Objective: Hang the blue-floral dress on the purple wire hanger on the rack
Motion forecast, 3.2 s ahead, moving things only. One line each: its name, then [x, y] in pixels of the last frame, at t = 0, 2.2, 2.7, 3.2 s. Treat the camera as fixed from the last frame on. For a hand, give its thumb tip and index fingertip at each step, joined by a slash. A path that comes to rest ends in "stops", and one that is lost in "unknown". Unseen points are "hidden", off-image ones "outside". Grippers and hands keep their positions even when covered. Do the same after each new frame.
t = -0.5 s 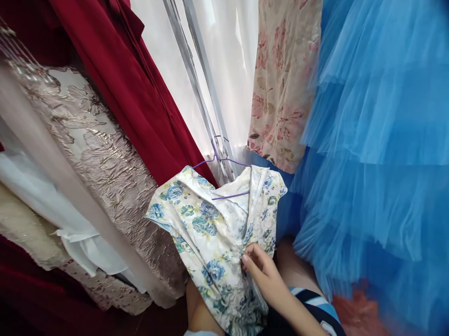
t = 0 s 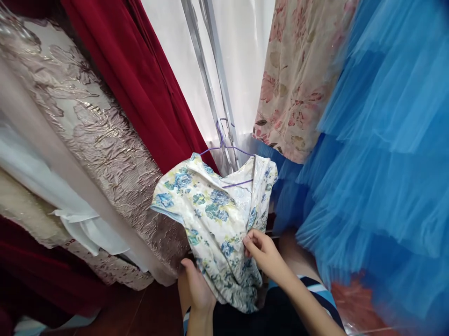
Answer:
blue-floral white dress: [221, 229] [238, 202] [254, 259] [259, 256]
right hand: [244, 239]/[247, 250] [232, 218]/[238, 221] [237, 211]/[244, 214] [261, 230]/[255, 228]

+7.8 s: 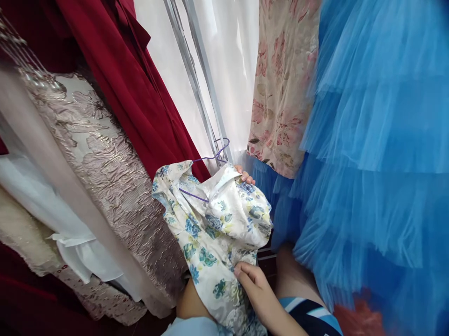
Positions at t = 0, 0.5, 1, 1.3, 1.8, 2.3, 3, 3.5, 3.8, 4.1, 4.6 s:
blue-floral white dress: [214, 238] [210, 242] [230, 250] [231, 244] [234, 231] [234, 226] [237, 230] [237, 209] [245, 214] [256, 227] [260, 238]
right hand: [235, 268]/[242, 285] [234, 271]/[243, 289] [233, 299]/[239, 306] [239, 257]/[241, 259] [247, 267]/[250, 277] [239, 191]/[240, 193] [241, 190]/[247, 192] [248, 210]/[254, 214] [252, 223]/[257, 227] [244, 213]/[245, 220] [248, 212]/[247, 216]

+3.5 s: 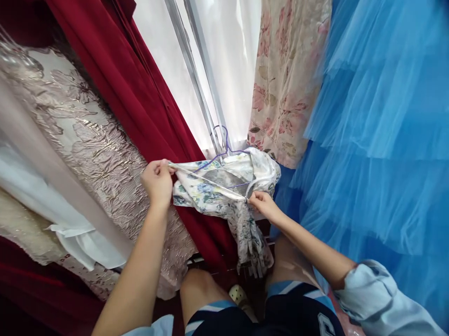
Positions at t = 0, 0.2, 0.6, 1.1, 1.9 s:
blue-floral white dress: [237, 198] [245, 203] [256, 216] [260, 226] [237, 240]
left hand: [168, 163]/[173, 166] [175, 193]/[179, 197] [232, 207]/[234, 211] [238, 212]/[244, 200] [192, 217]/[193, 224]
right hand: [248, 199]/[254, 203] [251, 212]/[257, 215] [244, 202]/[245, 209] [248, 201]/[247, 204] [254, 183]/[248, 168]

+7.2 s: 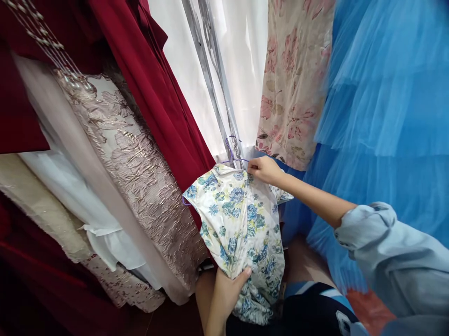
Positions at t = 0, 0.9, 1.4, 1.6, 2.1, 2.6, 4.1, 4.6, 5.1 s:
blue-floral white dress: [240, 229] [258, 211] [264, 210] [264, 211] [259, 218] [251, 203] [266, 248] [277, 260] [295, 279]
left hand: [252, 269]/[241, 252] [246, 178]/[232, 154] [257, 183]/[242, 174] [254, 193]/[248, 182] [247, 172]/[249, 173] [202, 163]/[205, 163] [254, 231]/[257, 231] [248, 236]/[255, 228] [249, 296]/[260, 301]
right hand: [250, 169]/[250, 173] [256, 180]/[256, 184] [256, 174]/[255, 178] [251, 169]/[250, 172] [256, 178]/[259, 183] [259, 198]/[260, 202] [253, 241]/[257, 249] unknown

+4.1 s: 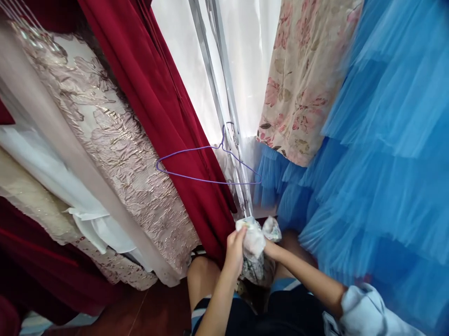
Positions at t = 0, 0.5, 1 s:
blue-floral white dress: [257, 245] [267, 259] [284, 283]
left hand: [246, 227]/[249, 227] [237, 234]/[246, 225] [232, 298]/[245, 299]

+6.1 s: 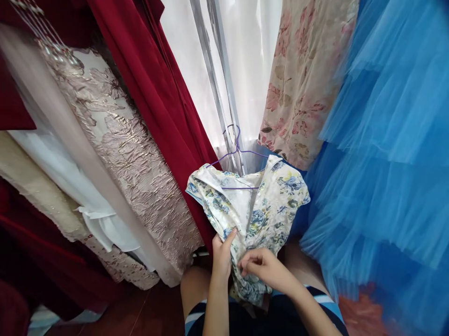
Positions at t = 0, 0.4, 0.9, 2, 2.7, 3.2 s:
blue-floral white dress: [249, 222] [246, 216] [246, 225] [252, 215] [243, 196] [263, 210]
left hand: [234, 229]/[231, 223] [245, 237]/[240, 226] [238, 243]/[224, 232] [244, 189]/[243, 176] [183, 156]/[188, 162] [242, 203]/[243, 208]
right hand: [245, 256]/[243, 264] [258, 235]/[258, 233] [258, 245]/[258, 251] [257, 167]/[259, 172] [259, 192]/[260, 196] [256, 200]/[258, 204]

